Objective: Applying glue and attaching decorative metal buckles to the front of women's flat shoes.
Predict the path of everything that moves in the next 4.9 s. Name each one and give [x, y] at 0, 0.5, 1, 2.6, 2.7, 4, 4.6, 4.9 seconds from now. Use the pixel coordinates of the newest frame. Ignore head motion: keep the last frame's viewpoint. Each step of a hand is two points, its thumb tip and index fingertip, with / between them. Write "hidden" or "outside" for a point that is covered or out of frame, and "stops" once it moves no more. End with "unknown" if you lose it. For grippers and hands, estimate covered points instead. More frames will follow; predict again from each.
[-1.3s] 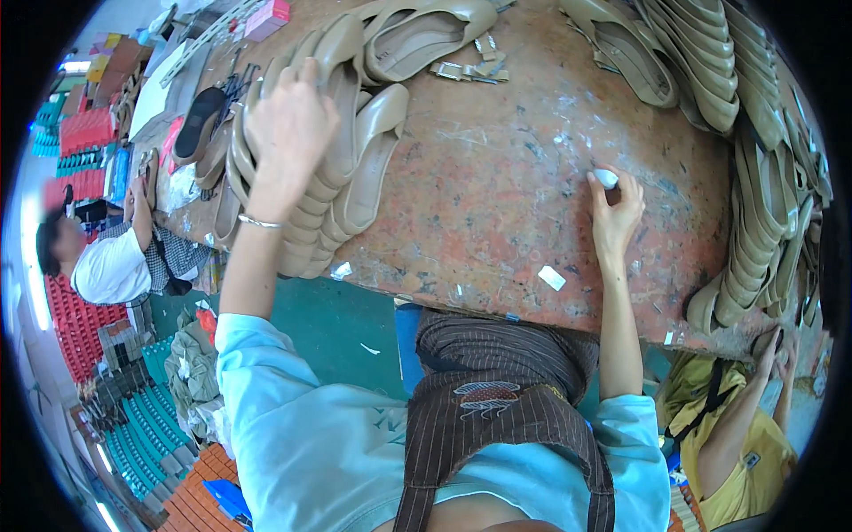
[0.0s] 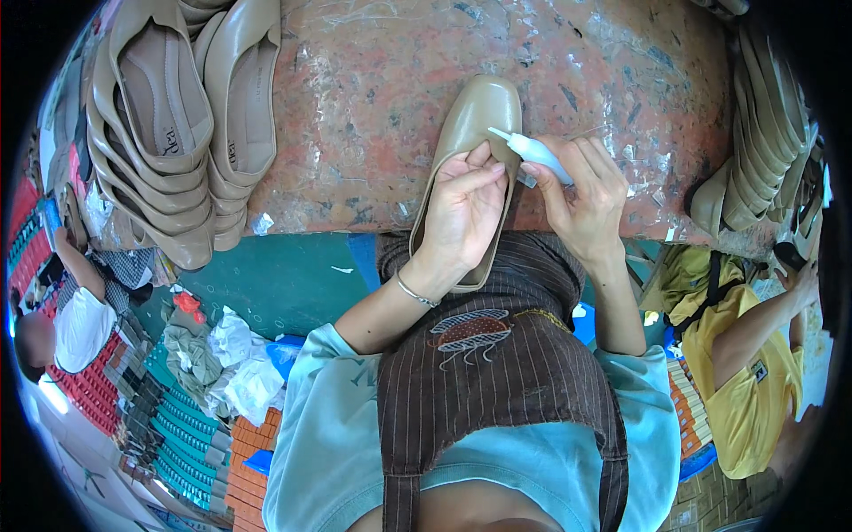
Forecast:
beige flat shoe: [469, 173] [467, 173] [466, 174] [466, 170] [466, 171] hidden [59, 160] [59, 160]
beige flat shoe: [157, 80] [157, 80] [157, 80] [157, 80] [157, 80] [157, 80] [163, 68] [452, 183]
small white glue bottle: [537, 154] [531, 151] [545, 155] [475, 21] [475, 21] [478, 17] [595, 72] [569, 134]
left hand: [493, 164]/[493, 134] [498, 172]/[488, 161] [494, 173]/[488, 152] [493, 164]/[509, 136] [493, 165]/[507, 135] unknown
right hand: [529, 164]/[542, 147] [526, 159]/[539, 146] [544, 162]/[554, 146] [526, 133]/[517, 114] [523, 133]/[515, 115] [468, 33]/[478, 2] [565, 80]/[576, 52] [559, 146]/[568, 120]

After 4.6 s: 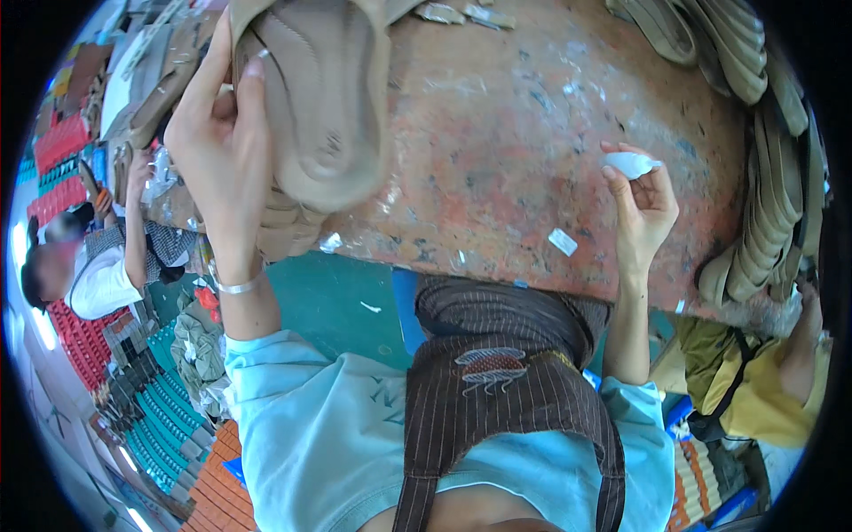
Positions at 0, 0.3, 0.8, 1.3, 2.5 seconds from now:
beige flat shoe: [314, 80] [505, 242] stops
small white glue bottle: [630, 165] [604, 213] [565, 217] [557, 213] [534, 104]
left hand: [268, 72]/[254, 30] [476, 240]/[479, 197] [520, 225]/[521, 198] [528, 228]/[524, 197] [524, 235]/[507, 225]
right hand: [607, 169]/[618, 146] [595, 222]/[605, 201] [560, 228]/[571, 211] [556, 221]/[567, 206] [544, 116]/[540, 99]

